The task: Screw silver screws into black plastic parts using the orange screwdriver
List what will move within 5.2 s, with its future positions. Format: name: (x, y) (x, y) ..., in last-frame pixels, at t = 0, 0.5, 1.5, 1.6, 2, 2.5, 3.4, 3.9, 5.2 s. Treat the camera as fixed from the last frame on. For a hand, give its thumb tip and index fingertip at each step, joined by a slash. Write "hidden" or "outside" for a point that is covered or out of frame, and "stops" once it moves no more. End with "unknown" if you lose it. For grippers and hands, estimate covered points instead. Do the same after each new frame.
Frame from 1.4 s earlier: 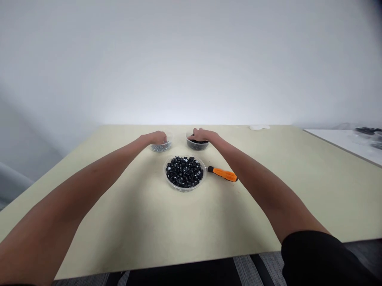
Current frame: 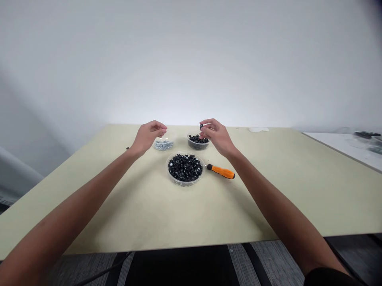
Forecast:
small black plastic part: (202, 126) (189, 146) (185, 152) (185, 152) (184, 152) (183, 152) (184, 152) (184, 153) hidden
small silver screw: (166, 130) (182, 148) (183, 153) (183, 152) (183, 153) (182, 152) (182, 153) (183, 154) hidden
left hand: (166, 131)/(165, 129) (183, 149)/(180, 147) (184, 153)/(182, 152) (184, 154)/(183, 151) (185, 153)/(184, 150) (184, 154)/(183, 152) (183, 154)/(182, 152) (184, 155)/(183, 153) (181, 152)/(183, 151)
right hand: (201, 128)/(200, 124) (187, 151)/(188, 145) (186, 153)/(187, 152) (186, 154)/(187, 152) (185, 155)/(187, 152) (184, 154)/(186, 152) (184, 154)/(186, 153) (184, 155)/(187, 154) (187, 150)/(186, 143)

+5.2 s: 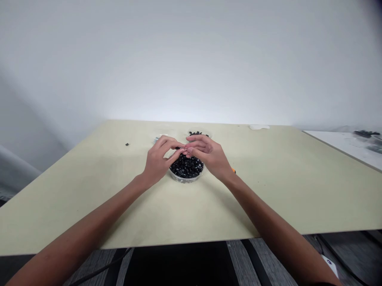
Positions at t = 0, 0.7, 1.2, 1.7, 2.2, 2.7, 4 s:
orange-handled screwdriver: (233, 171) (238, 151) (209, 144) (210, 146) (210, 147) stops
small black plastic part: hidden (171, 142) (176, 145) (177, 146) (178, 147) stops
left hand: (182, 149)/(184, 147) (172, 145)/(169, 145) (176, 147)/(174, 146) (177, 147)/(175, 146) (177, 147)/(175, 146) (177, 147)/(175, 146) (177, 150)/(175, 149)
right hand: (188, 146)/(187, 140) (251, 152)/(249, 150) (221, 144)/(219, 142) (223, 146)/(221, 144) (223, 146)/(220, 144) (223, 147)/(221, 145) (223, 147)/(220, 148)

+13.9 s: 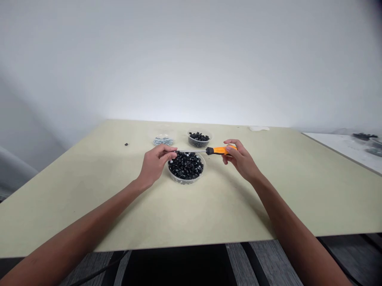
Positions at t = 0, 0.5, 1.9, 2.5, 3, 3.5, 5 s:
left hand: (175, 153)/(176, 153) (176, 153)/(176, 153) (174, 151)/(174, 144) (174, 149)/(176, 144) (175, 149)/(174, 145) (175, 149)/(174, 144) (177, 151)/(176, 150)

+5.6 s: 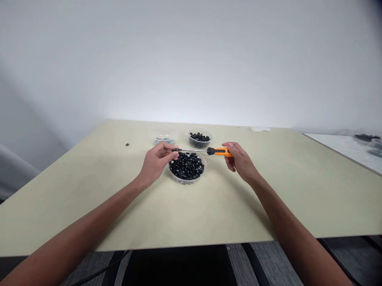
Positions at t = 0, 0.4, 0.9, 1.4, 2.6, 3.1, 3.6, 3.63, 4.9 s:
orange-handled screwdriver: (212, 151) (211, 151) (210, 150) (213, 152) (210, 166) (210, 166) (210, 166) (210, 166) hidden
small black plastic part: (177, 150) (177, 150) (177, 149) (177, 149) (194, 150) (195, 150) (196, 151) (196, 151) (191, 156)
small silver screw: hidden hidden hidden hidden hidden (196, 149) (192, 151) (192, 151) (192, 156)
left hand: (178, 153)/(176, 151) (177, 152)/(175, 150) (177, 152)/(175, 150) (177, 152)/(175, 150) (194, 152)/(195, 150) (194, 154)/(193, 145) (195, 153)/(193, 151) (196, 153)/(193, 151) (187, 157)/(187, 155)
right hand: (228, 144)/(223, 147) (229, 144)/(222, 146) (225, 150)/(221, 145) (226, 147)/(224, 154) (222, 161)/(222, 158) (199, 152)/(198, 150) (199, 152)/(200, 151) (199, 151)/(200, 151) (196, 158)/(196, 157)

